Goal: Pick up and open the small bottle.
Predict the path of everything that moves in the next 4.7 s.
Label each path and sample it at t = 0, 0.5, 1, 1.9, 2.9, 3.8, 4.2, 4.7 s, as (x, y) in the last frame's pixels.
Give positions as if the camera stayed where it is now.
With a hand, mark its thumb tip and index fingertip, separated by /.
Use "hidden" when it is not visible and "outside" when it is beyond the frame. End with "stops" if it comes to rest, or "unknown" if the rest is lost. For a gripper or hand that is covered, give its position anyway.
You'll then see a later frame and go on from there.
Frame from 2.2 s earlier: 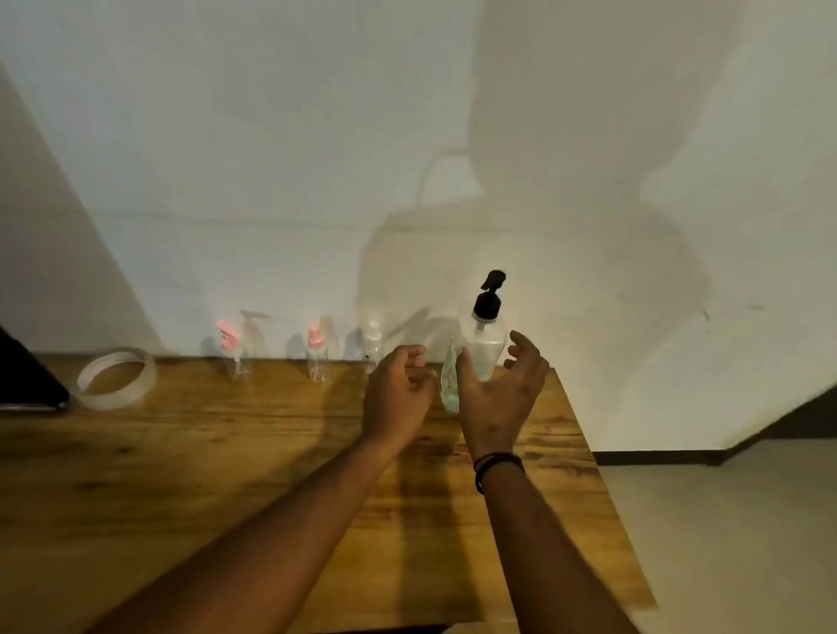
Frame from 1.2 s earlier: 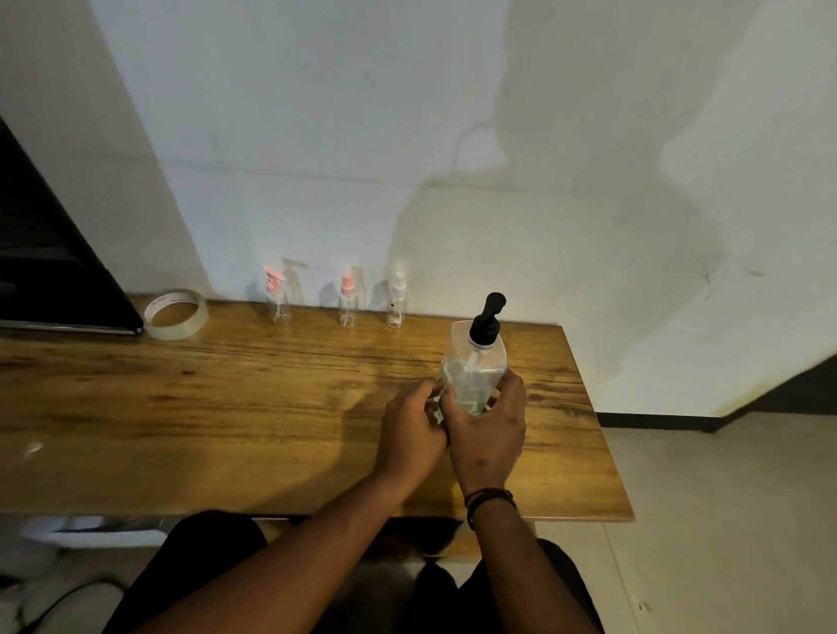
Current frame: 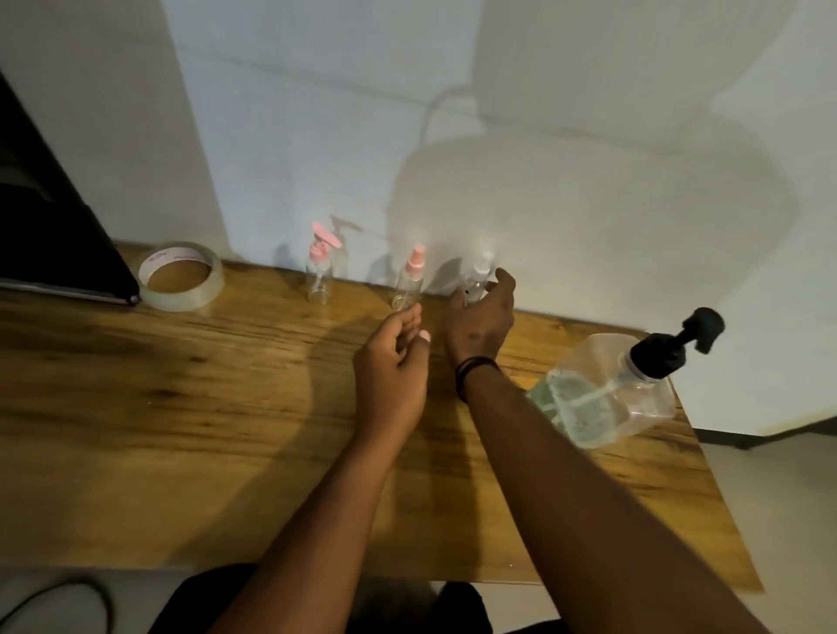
small clear bottle: (476, 288) (448, 374) (432, 414) (430, 398) hidden hidden hidden hidden
white spray cap with tube: (484, 264) (458, 343) (442, 382) (441, 339) hidden hidden hidden hidden
left hand: (418, 331)/(415, 302) (436, 370)/(420, 320) (438, 427)/(447, 381) (438, 346)/(448, 330) unknown
right hand: (462, 290)/(496, 272) (431, 372)/(449, 358) (405, 431)/(445, 381) (431, 397)/(428, 367) unknown

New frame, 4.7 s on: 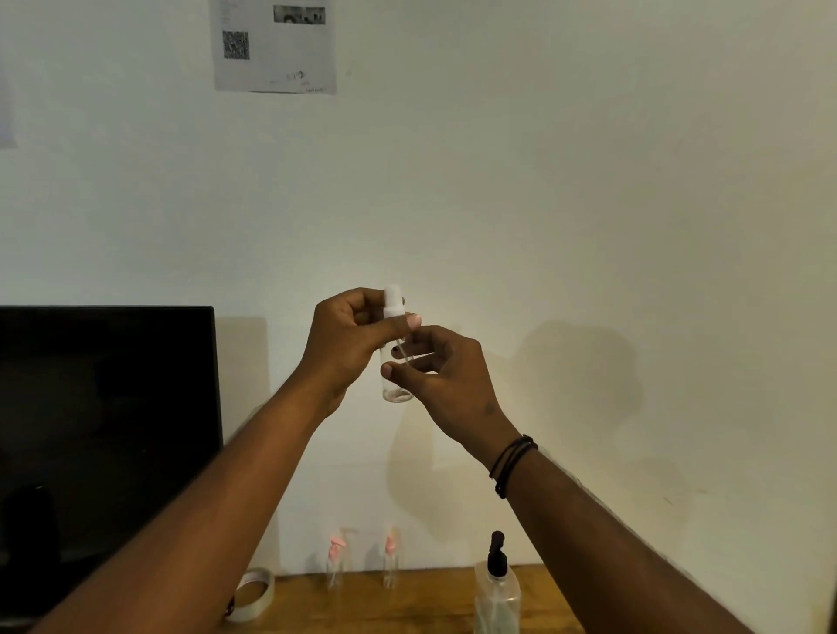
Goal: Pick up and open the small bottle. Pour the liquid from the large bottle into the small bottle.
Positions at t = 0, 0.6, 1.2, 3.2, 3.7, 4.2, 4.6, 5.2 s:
small clear bottle: (396, 367) (397, 367) (398, 387) (433, 588) (444, 586) (452, 588) (451, 561) (454, 561)
white spray cap with tube: (394, 303) (395, 302) (315, 239) outside stops
left hand: (411, 317)/(403, 303) (397, 307)/(408, 304) (338, 231)/(340, 243) unknown
right hand: (387, 365)/(400, 340) (387, 365)/(401, 339) (392, 396)/(403, 365) (416, 600)/(443, 556) (488, 519)/(481, 512) (484, 529)/(485, 518) (494, 525)/(501, 524) (497, 534)/(504, 534)

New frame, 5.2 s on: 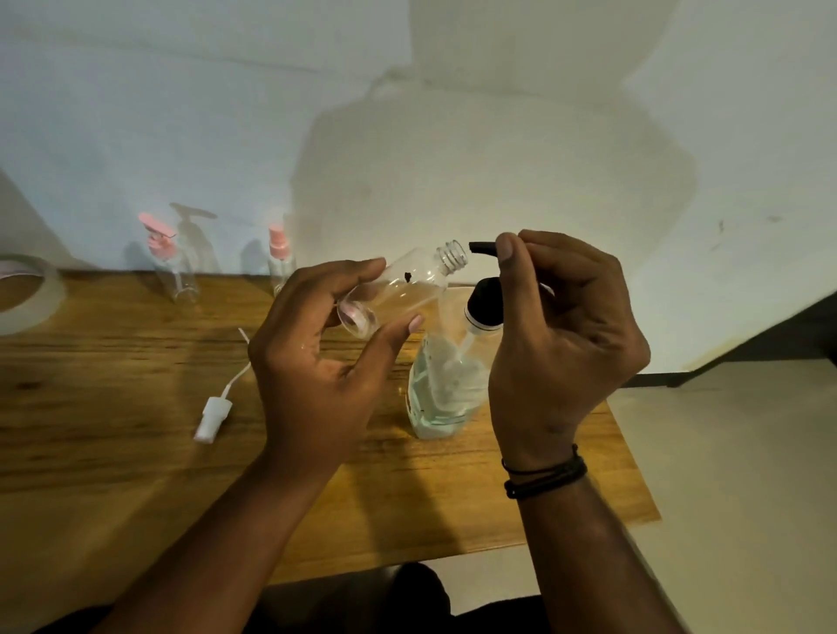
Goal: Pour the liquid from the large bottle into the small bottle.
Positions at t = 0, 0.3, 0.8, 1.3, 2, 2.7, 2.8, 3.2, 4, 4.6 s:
small clear bottle: (398, 289) (401, 280) (415, 278) (416, 280) (418, 291) stops
left hand: (407, 313)/(368, 269) (408, 303)/(370, 252) (403, 308)/(376, 256) (406, 315)/(372, 265) (411, 319)/(378, 269) (407, 319)/(374, 273) (407, 321)/(374, 276) (408, 319)/(374, 271) stops
right hand: (516, 249)/(527, 250) (509, 249)/(516, 244) (510, 242)/(515, 237) (528, 245)/(513, 246) (531, 257)/(503, 285) (522, 235)/(498, 281) (522, 243)/(500, 285) (529, 225)/(515, 267) (522, 242)/(505, 279) (519, 238)/(498, 267)

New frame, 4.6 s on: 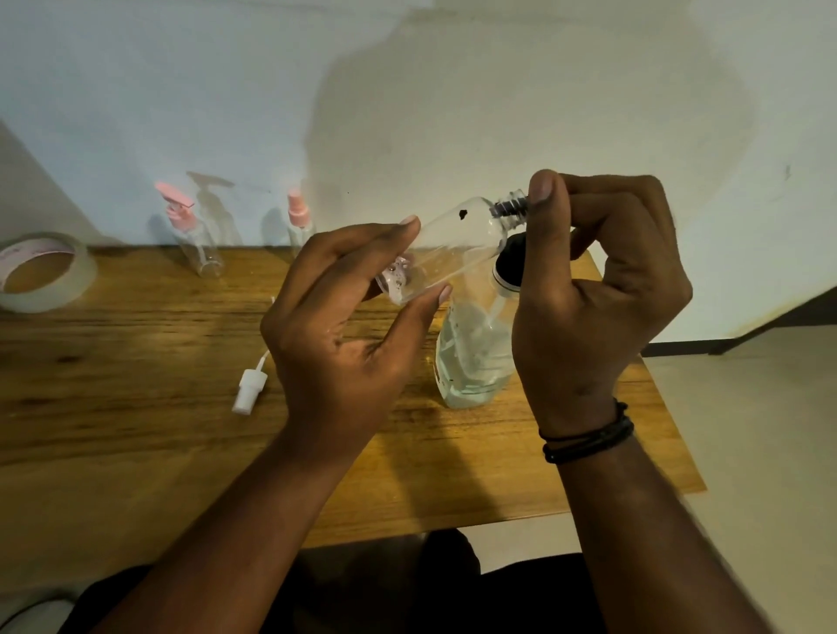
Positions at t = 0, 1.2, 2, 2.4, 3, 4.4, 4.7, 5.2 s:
right hand: (562, 184)/(538, 219) (558, 196)/(537, 232) (549, 184)/(528, 214) (552, 190)/(533, 221) (554, 189)/(533, 219) (557, 186)/(539, 215) (550, 195)/(525, 234) (561, 186)/(544, 215)

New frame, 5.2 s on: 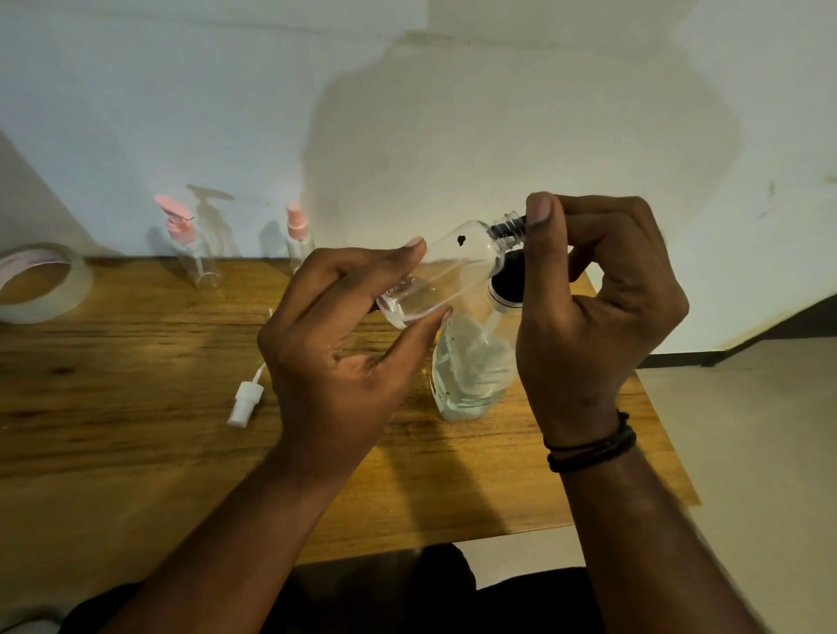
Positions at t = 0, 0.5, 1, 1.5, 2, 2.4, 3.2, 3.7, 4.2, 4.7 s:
right hand: (556, 206)/(539, 234) (555, 210)/(542, 238) (552, 216)/(539, 238) (551, 208)/(532, 240) (548, 211)/(529, 243) (547, 212)/(526, 246) (545, 214)/(536, 241) (559, 206)/(547, 231) (554, 205)/(542, 230) (549, 222)/(525, 253)

